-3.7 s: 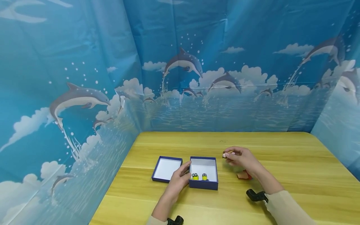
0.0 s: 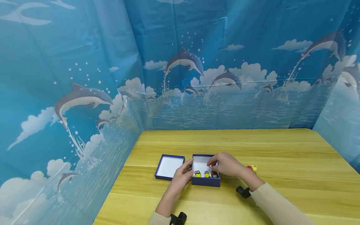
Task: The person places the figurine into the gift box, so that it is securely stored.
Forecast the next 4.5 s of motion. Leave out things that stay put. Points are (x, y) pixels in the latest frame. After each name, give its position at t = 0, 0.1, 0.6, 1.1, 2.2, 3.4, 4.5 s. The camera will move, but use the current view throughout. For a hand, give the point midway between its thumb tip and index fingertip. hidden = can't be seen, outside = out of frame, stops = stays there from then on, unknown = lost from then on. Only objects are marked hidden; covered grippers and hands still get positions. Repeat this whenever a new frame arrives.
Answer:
right hand: (214, 167) (214, 167) (214, 167) (215, 170) (216, 170) (231, 159) (254, 169)

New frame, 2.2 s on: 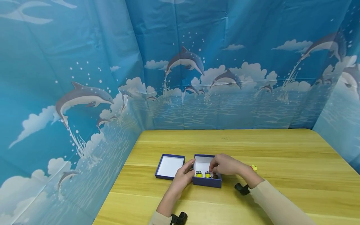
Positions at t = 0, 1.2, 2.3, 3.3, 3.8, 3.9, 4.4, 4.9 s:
right hand: (216, 170) (232, 159) (254, 169) (254, 172) (252, 171) (252, 171) (252, 170) (253, 167)

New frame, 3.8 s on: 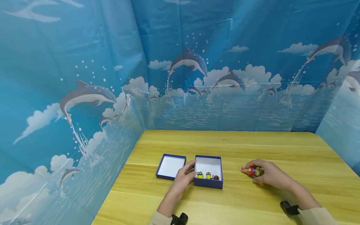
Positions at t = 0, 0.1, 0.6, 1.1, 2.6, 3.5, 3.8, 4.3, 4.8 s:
red and yellow figurine with tan base: (253, 171) (252, 171) (252, 170) (252, 169) (242, 160) (233, 161) (229, 162) (224, 162) (218, 163)
right hand: (253, 174) (253, 174) (254, 173) (254, 170) (244, 160) (236, 161) (232, 162) (227, 163) (222, 164)

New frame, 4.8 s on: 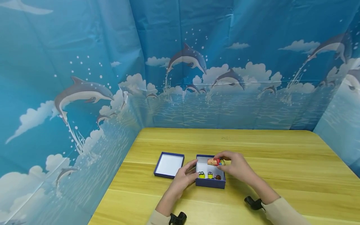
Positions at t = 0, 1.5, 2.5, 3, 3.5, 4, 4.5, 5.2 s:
red and yellow figurine with tan base: (217, 162) (210, 165) (209, 168) stops
left hand: (203, 167) (203, 166) (204, 166) (204, 166) (202, 165) (193, 159) (184, 157) (169, 156)
right hand: (221, 163) (213, 166) (214, 167) (216, 163) (217, 159) (212, 154) (201, 156) (189, 159)

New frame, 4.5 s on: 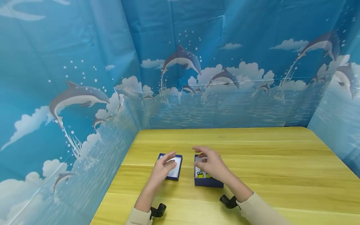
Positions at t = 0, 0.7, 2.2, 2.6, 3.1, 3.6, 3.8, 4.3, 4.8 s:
blue gift box lid: (169, 166) (169, 166) (168, 166) (167, 165) (165, 160) (166, 156) (168, 154) (172, 150) (182, 146)
left hand: (182, 157) (167, 157) (162, 164) (160, 163) (159, 160) (160, 155) (161, 153) (167, 151) (176, 148)
right hand: (198, 155) (187, 160) (182, 167) (182, 165) (182, 163) (184, 158) (186, 155) (191, 150) (200, 145)

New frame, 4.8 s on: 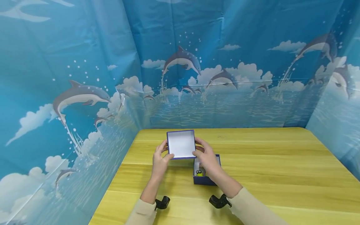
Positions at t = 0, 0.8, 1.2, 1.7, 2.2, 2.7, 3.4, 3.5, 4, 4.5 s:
blue gift box lid: (181, 144) (195, 141) (200, 142) (203, 142) (205, 142) (208, 146) (208, 149) (208, 151) (208, 156) (208, 161)
left hand: (176, 146) (188, 146) (192, 146) (195, 147) (197, 149) (198, 151) (198, 155) (197, 157) (195, 164) (196, 167)
right hand: (199, 144) (214, 142) (220, 141) (223, 143) (225, 145) (228, 150) (229, 154) (230, 155) (229, 160) (228, 164)

